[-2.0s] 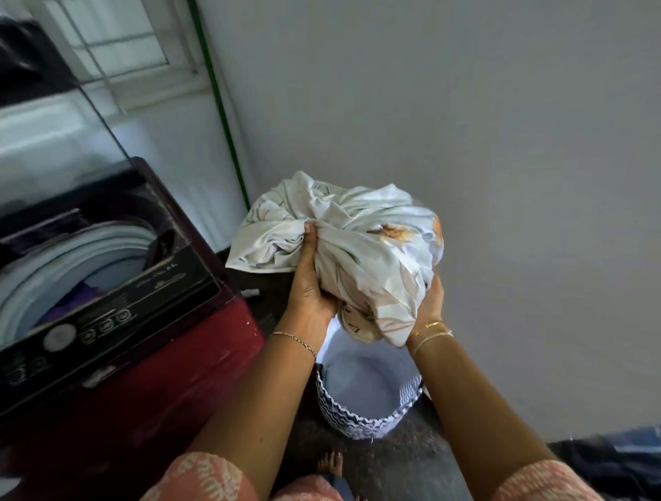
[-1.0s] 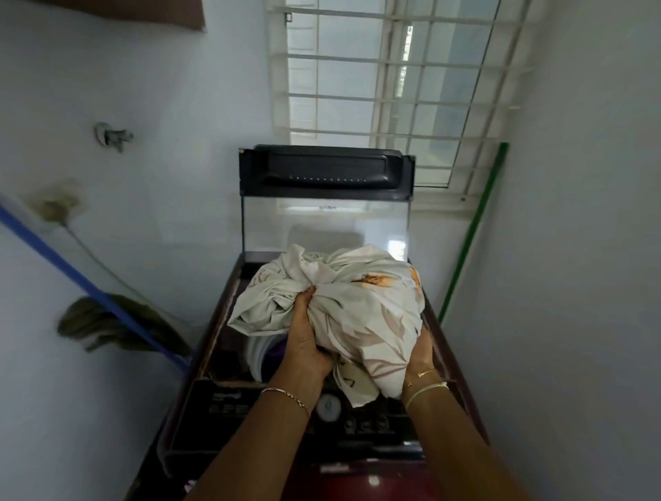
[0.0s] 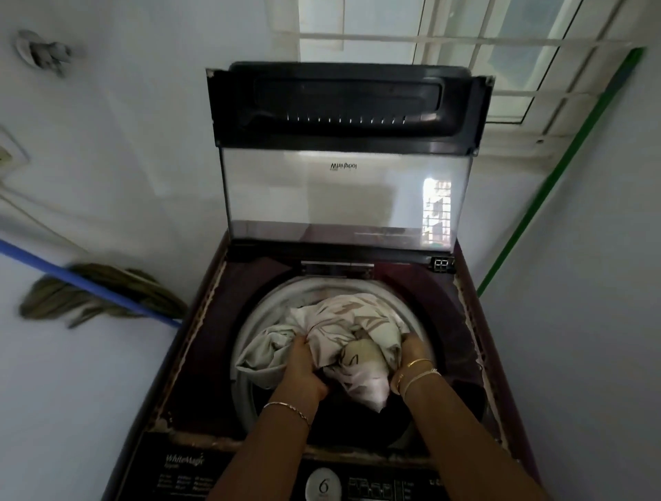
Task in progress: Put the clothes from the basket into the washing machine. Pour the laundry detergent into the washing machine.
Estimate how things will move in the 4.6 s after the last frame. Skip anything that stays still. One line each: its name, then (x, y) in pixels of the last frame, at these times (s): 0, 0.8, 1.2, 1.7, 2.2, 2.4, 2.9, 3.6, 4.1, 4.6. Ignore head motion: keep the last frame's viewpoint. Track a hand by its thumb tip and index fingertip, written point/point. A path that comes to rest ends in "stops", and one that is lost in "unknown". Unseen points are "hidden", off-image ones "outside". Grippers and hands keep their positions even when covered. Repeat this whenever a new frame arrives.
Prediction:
white floral cloth bundle: (330, 344) (341, 381) (340, 378) (342, 384) (333, 374) (333, 371) stops
left hand: (311, 335)/(332, 337) (333, 365)/(335, 330) (316, 384)/(319, 336) (321, 397)/(321, 346) (334, 369)/(329, 353) (345, 376)/(344, 368) (459, 418)/(431, 404) (449, 411)/(433, 406) (257, 434)/(253, 427) outside
right hand: (394, 321)/(372, 330) (331, 350)/(340, 314) (317, 377)/(321, 337) (317, 382)/(323, 346) (323, 359)/(329, 344) (333, 367)/(340, 359) (482, 402)/(465, 380) (492, 399)/(470, 390) (365, 398)/(358, 388) outside

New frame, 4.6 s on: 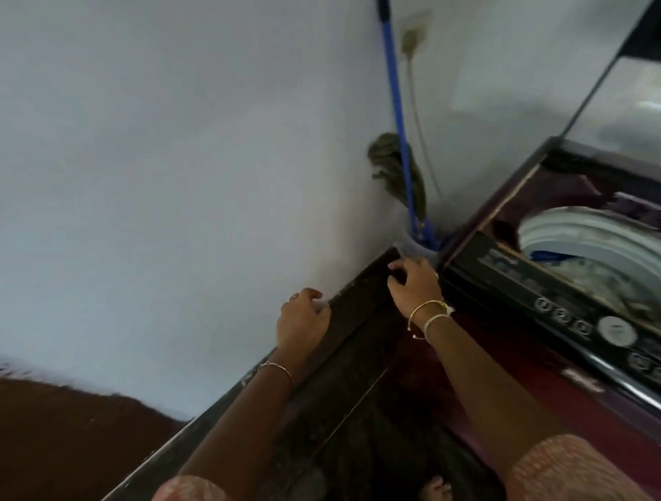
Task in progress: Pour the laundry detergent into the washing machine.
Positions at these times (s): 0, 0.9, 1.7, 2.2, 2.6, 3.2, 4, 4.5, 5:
colourful Ghadi detergent packet: (340, 309) (299, 307) (310, 314) (324, 310) (342, 285) (601, 254) outside outside outside
left hand: (327, 302)/(321, 295) (293, 310)/(290, 301) (303, 313)/(304, 312) (309, 290)/(314, 289) (329, 235)/(336, 231) (474, 206)/(504, 233) outside outside (658, 186)/outside
right hand: (391, 280)/(390, 272) (309, 310)/(307, 305) (320, 311)/(322, 299) (328, 307)/(335, 298) (366, 259)/(365, 255) outside/(627, 186) outside outside outside

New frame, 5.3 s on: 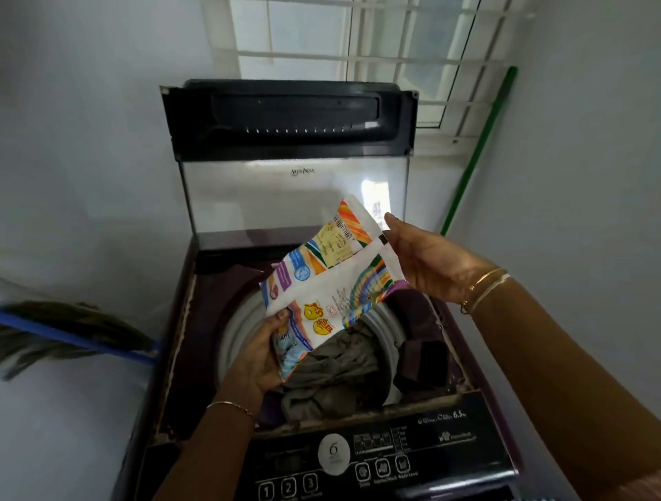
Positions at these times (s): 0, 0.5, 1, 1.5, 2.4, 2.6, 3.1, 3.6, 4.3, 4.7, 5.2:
colourful Ghadi detergent packet: (328, 284) (355, 316) (360, 329) (361, 328) (366, 327) (367, 323) (372, 316) (375, 319) (376, 323) (376, 316) (377, 307)
left hand: (303, 315)/(318, 308) (331, 336)/(325, 326) (337, 351)/(327, 325) (345, 350)/(321, 321) (351, 346)/(346, 314) (354, 342)/(349, 312) (364, 335)/(358, 303) (364, 338)/(360, 306) (366, 342)/(355, 306) (367, 333)/(354, 299) (369, 325)/(354, 290)
right hand: (385, 219)/(359, 242) (409, 301)/(401, 298) (421, 320)/(416, 317) (427, 320)/(426, 315) (435, 321)/(433, 315) (435, 318)/(433, 314) (440, 314)/(435, 309) (442, 319)/(438, 314) (443, 329)/(439, 325) (441, 320)/(438, 317) (441, 311)/(438, 308)

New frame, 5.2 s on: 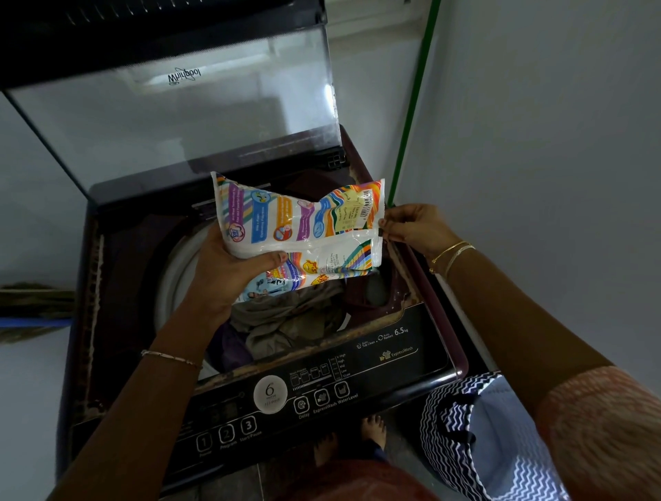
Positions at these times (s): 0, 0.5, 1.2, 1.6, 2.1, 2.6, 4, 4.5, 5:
colourful Ghadi detergent packet: (302, 234) (299, 241) (291, 243) (297, 230) (296, 235) (280, 240) (289, 245) (291, 227) (306, 228)
left hand: (283, 259)/(264, 220) (276, 266)/(258, 225) (266, 267)/(249, 229) (275, 253)/(259, 218) (274, 260)/(262, 227) (257, 262)/(246, 233) (242, 257)/(267, 250) (253, 254)/(275, 249) (262, 251)/(294, 241)
right hand: (381, 223)/(380, 220) (382, 234)/(380, 230) (377, 237)/(374, 232) (381, 222)/(379, 220) (383, 227)/(381, 224) (368, 216)/(366, 214) (319, 181)/(320, 172) (293, 145)/(296, 152) (309, 155)/(321, 170)

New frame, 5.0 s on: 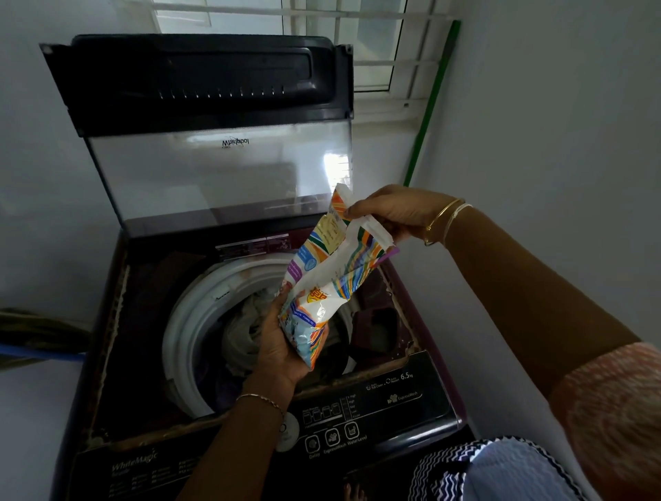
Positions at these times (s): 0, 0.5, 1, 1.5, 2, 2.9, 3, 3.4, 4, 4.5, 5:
colourful Ghadi detergent packet: (330, 274) (387, 264) (403, 261) (412, 259) (422, 250) (431, 250) (430, 249) (409, 247) (345, 260) (294, 277) (254, 291)
left hand: (286, 291)/(316, 284) (361, 277)/(376, 288) (370, 285)/(387, 290) (371, 311)/(384, 311) (365, 271)/(392, 307) (362, 280)/(387, 305) (370, 291)/(384, 304) (360, 261)/(369, 259) (328, 247)/(330, 243) (274, 268)/(281, 274) (228, 271)/(242, 278)
right hand: (344, 215)/(351, 227) (396, 197)/(396, 207) (421, 199)/(417, 208) (424, 205)/(421, 214) (436, 189)/(434, 201) (447, 186)/(444, 198) (447, 184)/(442, 197) (427, 178)/(427, 188) (347, 201)/(346, 211) (365, 315)/(346, 321) (349, 330)/(357, 330)

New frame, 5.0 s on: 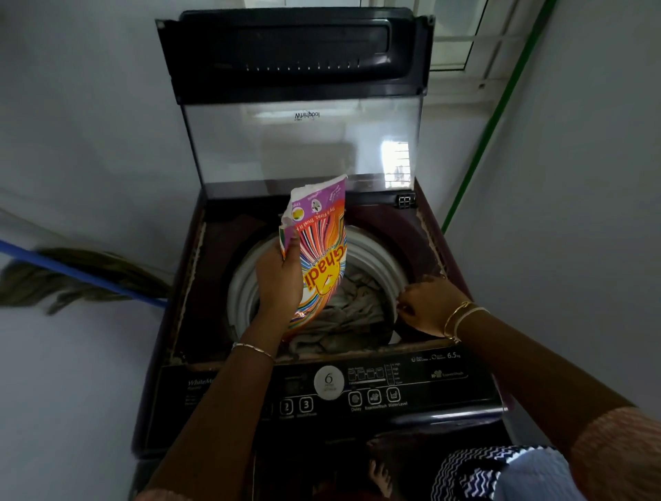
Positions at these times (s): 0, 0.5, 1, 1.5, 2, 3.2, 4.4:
colourful Ghadi detergent packet: (315, 253) (283, 279) outside outside outside outside outside
left hand: (294, 231)/(305, 240) (247, 234)/(260, 235) (72, 443)/(130, 430) outside outside outside outside
right hand: (397, 306)/(405, 308) (392, 313)/(402, 306) (236, 342)/(226, 297) outside outside outside/(100, 485) outside

